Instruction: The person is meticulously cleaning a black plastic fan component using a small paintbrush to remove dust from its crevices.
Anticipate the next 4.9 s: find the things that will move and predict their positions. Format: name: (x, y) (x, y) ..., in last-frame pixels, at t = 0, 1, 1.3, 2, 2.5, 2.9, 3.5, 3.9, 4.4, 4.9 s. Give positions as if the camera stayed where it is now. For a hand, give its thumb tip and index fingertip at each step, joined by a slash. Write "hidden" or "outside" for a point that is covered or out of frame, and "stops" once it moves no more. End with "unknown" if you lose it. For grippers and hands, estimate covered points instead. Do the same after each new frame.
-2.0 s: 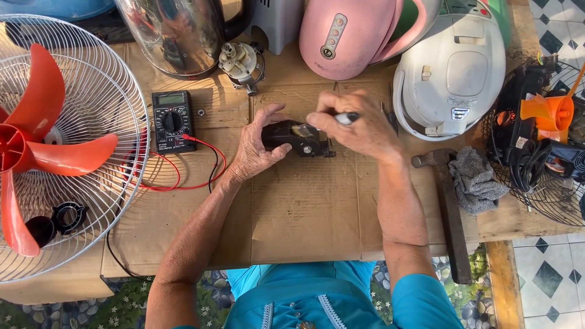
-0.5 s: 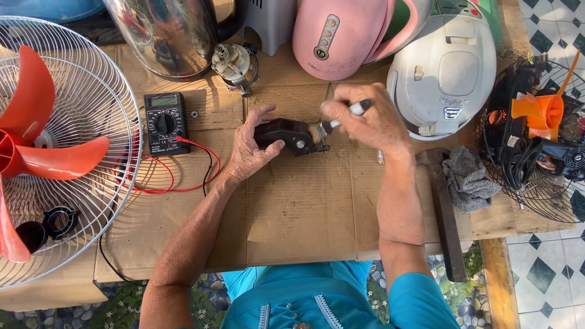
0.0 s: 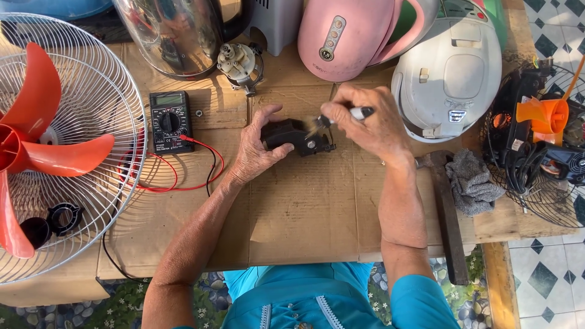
small paintbrush with gray and black handle: (336, 119) (343, 125) (363, 115) (369, 98) (365, 111) (364, 113) (355, 112) (380, 102) (389, 90) (375, 128)
left hand: (294, 149)/(280, 108) (295, 150)/(280, 107) (290, 142)/(279, 107) (293, 156)/(296, 122) (284, 142)/(278, 112) (282, 145)/(299, 113) (278, 131)/(289, 110) (286, 133)/(286, 108) (296, 151)/(295, 123) (285, 139)/(290, 129)
right hand: (323, 103)/(332, 115) (326, 109)/(341, 124) (346, 100)/(359, 115) (347, 92)/(361, 101) (353, 110)/(361, 111) (348, 109)/(360, 110) (337, 112)/(349, 112) (373, 88)/(378, 94) (392, 70)/(388, 81) (360, 129)/(369, 128)

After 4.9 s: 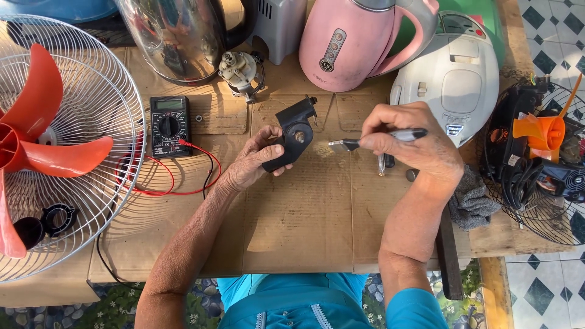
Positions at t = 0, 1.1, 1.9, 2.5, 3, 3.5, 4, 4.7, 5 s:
black plastic fan neck joint: (294, 135) (302, 142) (299, 142) (298, 141) (294, 134) (296, 136) (302, 143) (299, 151) (297, 145)
small paintbrush with gray and black handle: (370, 141) (354, 134) (369, 121) (371, 123) (363, 137) (384, 110) (351, 112) (357, 112) (361, 108)
left hand: (283, 148)/(288, 137) (294, 161)/(291, 143) (292, 160)/(290, 141) (290, 159)/(290, 140) (284, 152)/(285, 137) (284, 148)/(288, 147) (295, 157)/(293, 148) (285, 152)/(282, 140) (279, 142)/(279, 136)
right hand: (356, 142)/(365, 141) (341, 132)/(352, 135) (359, 113)/(367, 118) (361, 116)/(369, 120) (341, 132)/(346, 136) (372, 118)/(380, 103) (343, 109)/(345, 108) (348, 108)/(360, 97) (357, 101)/(362, 98)

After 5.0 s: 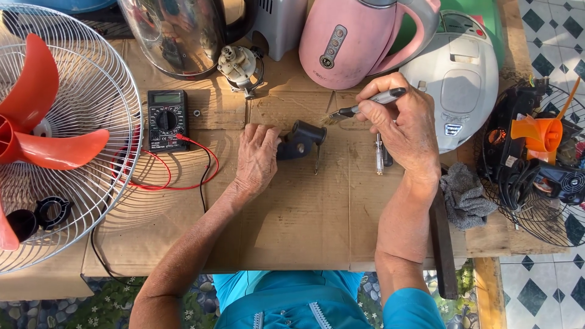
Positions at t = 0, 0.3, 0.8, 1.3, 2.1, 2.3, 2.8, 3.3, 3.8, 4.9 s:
small paintbrush with gray and black handle: (363, 107) (357, 107) (330, 123) (331, 118) (331, 114) (343, 101) (324, 103) (335, 97) (326, 131) (340, 116)
left hand: (278, 140)/(279, 134) (299, 169)/(284, 130) (293, 154)/(285, 130) (291, 153)/(284, 128) (287, 154)/(282, 132) (287, 154)/(281, 132) (287, 154)/(281, 134) (286, 153)/(281, 133) (287, 153)/(281, 133) (291, 163)/(295, 154)
right hand: (360, 99)/(364, 97) (356, 97)/(361, 95) (319, 120)/(323, 120) (326, 108)/(328, 112) (330, 101)/(335, 104) (341, 86)/(344, 92) (324, 96)/(326, 96) (331, 89)/(336, 92) (318, 113)/(321, 124) (342, 97)/(344, 105)

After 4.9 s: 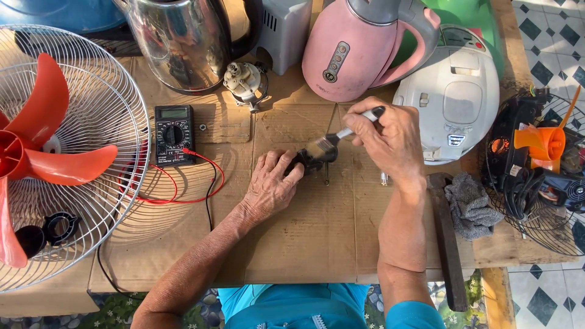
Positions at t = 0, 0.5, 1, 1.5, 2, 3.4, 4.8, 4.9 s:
black plastic fan neck joint: (309, 159) (311, 161) (311, 162) (312, 162) (311, 162) (295, 150) (289, 147) (289, 146)
small paintbrush with gray and black handle: (345, 133) (360, 123) (339, 137) (356, 185) (353, 153) (369, 149) (355, 125) (341, 131)
left hand: (296, 177)/(299, 168) (296, 174)/(300, 169) (298, 175)/(300, 170) (298, 176)/(300, 168) (298, 177)/(301, 169) (293, 172)/(280, 148) (281, 152)/(277, 143) (281, 151)/(276, 143)
right hand: (347, 114)/(348, 122) (356, 109)/(358, 117) (335, 125)/(337, 133) (351, 186)/(349, 183) (360, 150)/(359, 149) (373, 137)/(371, 141) (364, 115)/(360, 120) (348, 123)/(347, 125)

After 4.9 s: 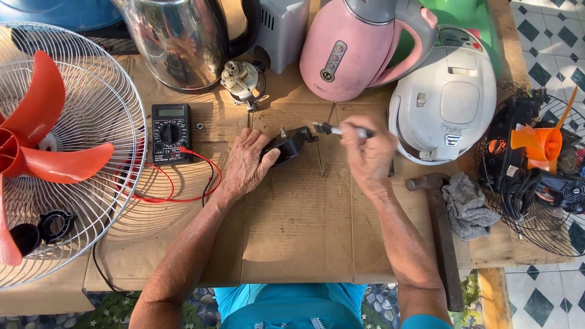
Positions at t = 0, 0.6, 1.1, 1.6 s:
small paintbrush with gray and black handle: (338, 131) (336, 150) (360, 157) (372, 155)
right hand: (345, 123)/(344, 125) (341, 146)/(341, 151) (367, 150)/(364, 155) (381, 146)/(380, 149)

